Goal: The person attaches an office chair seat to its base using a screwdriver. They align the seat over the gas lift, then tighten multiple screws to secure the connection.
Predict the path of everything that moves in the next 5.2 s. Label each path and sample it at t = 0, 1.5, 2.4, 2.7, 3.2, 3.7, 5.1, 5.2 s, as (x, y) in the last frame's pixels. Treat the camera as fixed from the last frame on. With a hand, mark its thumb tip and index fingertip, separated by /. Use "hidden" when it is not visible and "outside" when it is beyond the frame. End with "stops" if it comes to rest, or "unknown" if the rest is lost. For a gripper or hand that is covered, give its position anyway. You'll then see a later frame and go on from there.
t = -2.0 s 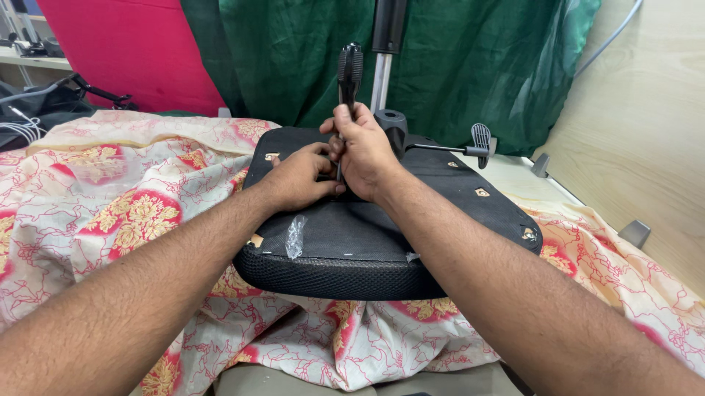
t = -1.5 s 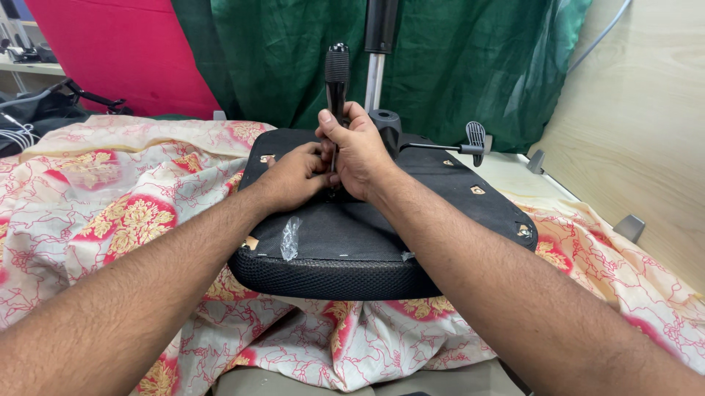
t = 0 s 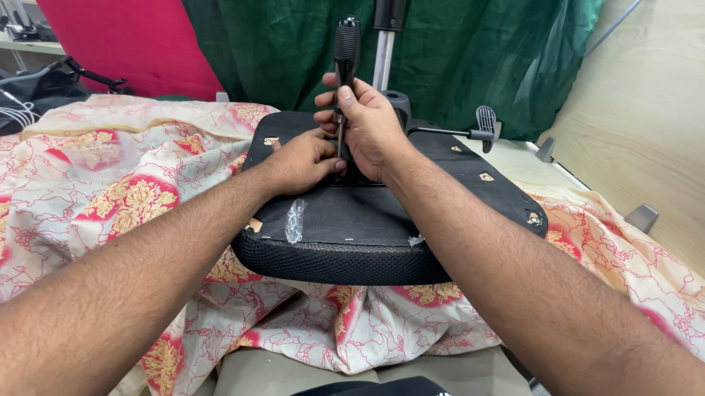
left hand: (343, 166)/(338, 169) (340, 170)/(338, 161) (342, 173)/(334, 172) (340, 182)/(330, 170) (346, 174)/(343, 143) (337, 178)/(330, 170) (342, 168)/(333, 170) (343, 169)/(335, 172)
right hand: (345, 83)/(329, 80) (326, 100)/(335, 97) (341, 85)/(329, 82) (334, 88)/(331, 92) (326, 94)/(329, 94) (340, 86)/(328, 94) stops

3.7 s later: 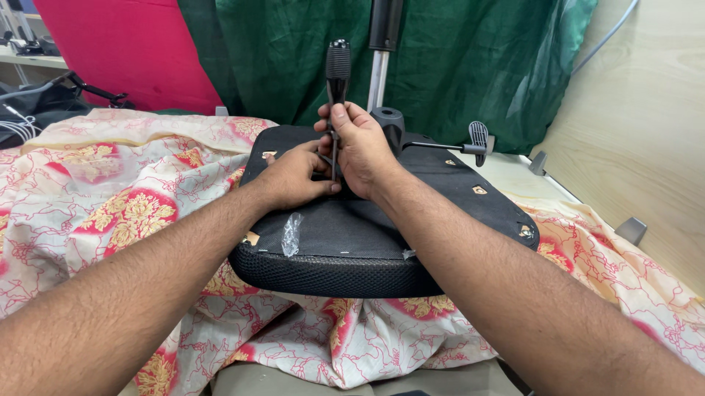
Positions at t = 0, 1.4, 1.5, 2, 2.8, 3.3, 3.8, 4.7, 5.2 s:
left hand: (333, 191)/(325, 184) (337, 182)/(328, 184) (339, 183)/(331, 185) (337, 183)/(332, 182) (341, 182)/(333, 181) (339, 179)/(334, 184) (334, 175)/(332, 182) (336, 174)/(333, 170) (334, 169)/(332, 164)
right hand: (334, 103)/(323, 110) (333, 103)/(319, 108) (333, 103)/(319, 108) (333, 90)/(322, 97) (327, 105)/(320, 106) (327, 100)/(321, 92) (336, 102)/(318, 97) (333, 102)/(323, 94) (336, 94)/(329, 87)

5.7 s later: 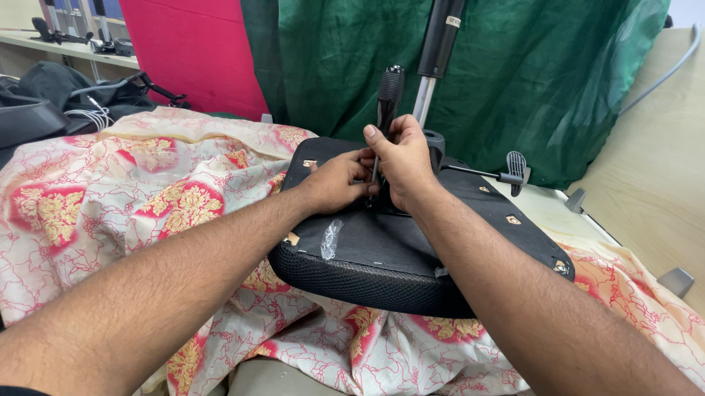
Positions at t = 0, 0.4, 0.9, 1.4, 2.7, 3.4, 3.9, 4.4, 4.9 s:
right hand: (370, 128)/(382, 128) (376, 120)/(373, 122) (381, 118)/(375, 115) (386, 117)/(373, 114) (378, 123)/(376, 118) (375, 128)/(380, 121) (377, 126)/(377, 119) (377, 128)/(371, 122) (378, 123)/(369, 115)

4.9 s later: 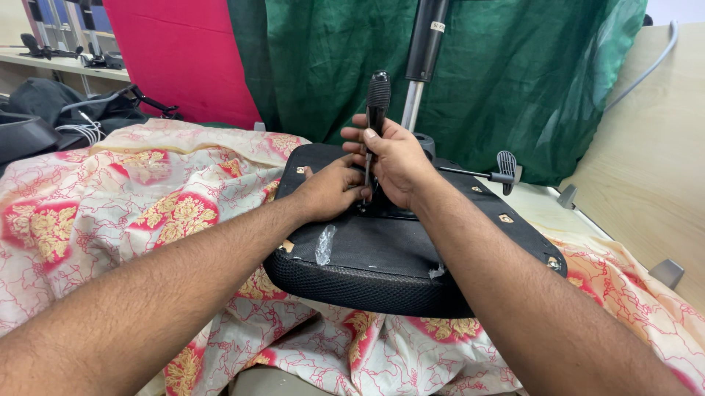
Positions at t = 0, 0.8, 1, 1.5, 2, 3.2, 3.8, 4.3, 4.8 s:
black-handled screwdriver: (373, 130) (372, 129) (374, 128) (392, 129) (382, 128) (379, 121) (383, 124) (382, 122) (374, 124)
right hand: (365, 128)/(356, 121) (361, 135)/(367, 127) (366, 126)/(366, 118) (385, 114)/(385, 116) (373, 103)/(390, 58) (370, 80)/(384, 86) (379, 83)/(390, 82) (380, 88)/(375, 78) (362, 90)/(368, 69)

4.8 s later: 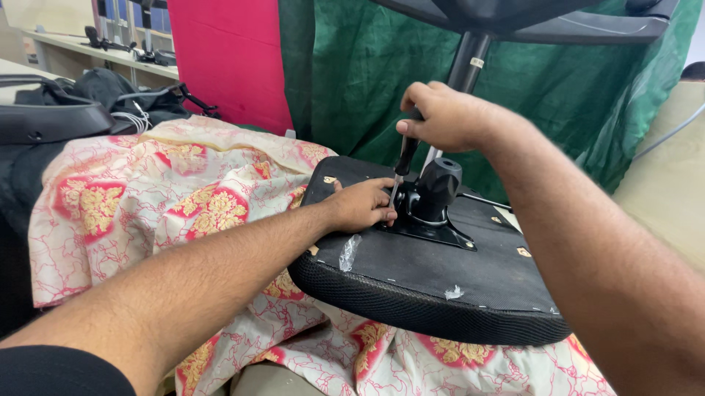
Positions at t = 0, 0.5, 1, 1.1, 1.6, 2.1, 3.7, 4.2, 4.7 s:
left hand: (396, 216)/(387, 226) (398, 218)/(391, 221) (399, 218)/(388, 224) (399, 217)/(387, 224) (398, 220)/(391, 223) (406, 229)/(400, 225) (385, 242)/(380, 239) (385, 231)/(377, 227) (384, 199)/(378, 190)
right hand: (400, 121)/(408, 103) (407, 123)/(424, 123) (409, 116)/(419, 116) (409, 114)/(425, 119) (409, 123)/(413, 116) (399, 124)/(390, 113) unknown

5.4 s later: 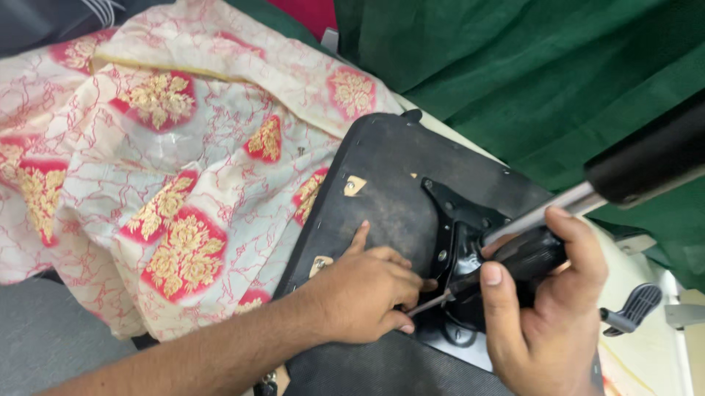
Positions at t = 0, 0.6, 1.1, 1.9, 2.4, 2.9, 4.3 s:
black-handled screwdriver: (490, 275) (450, 268) (456, 276) (448, 289) (444, 285) (446, 281) (449, 279)
left hand: (409, 335)/(409, 312) (388, 332)/(379, 318) (387, 345)/(380, 328) (384, 345)/(376, 327) (384, 346)/(380, 332) (384, 347)/(379, 332) (387, 339)/(381, 324)
right hand: (496, 266)/(567, 213) (454, 258)/(506, 220) (451, 259)/(512, 212) (459, 263)/(526, 220) (456, 262)/(522, 217) (452, 261)/(517, 215) (462, 249)/(478, 212)

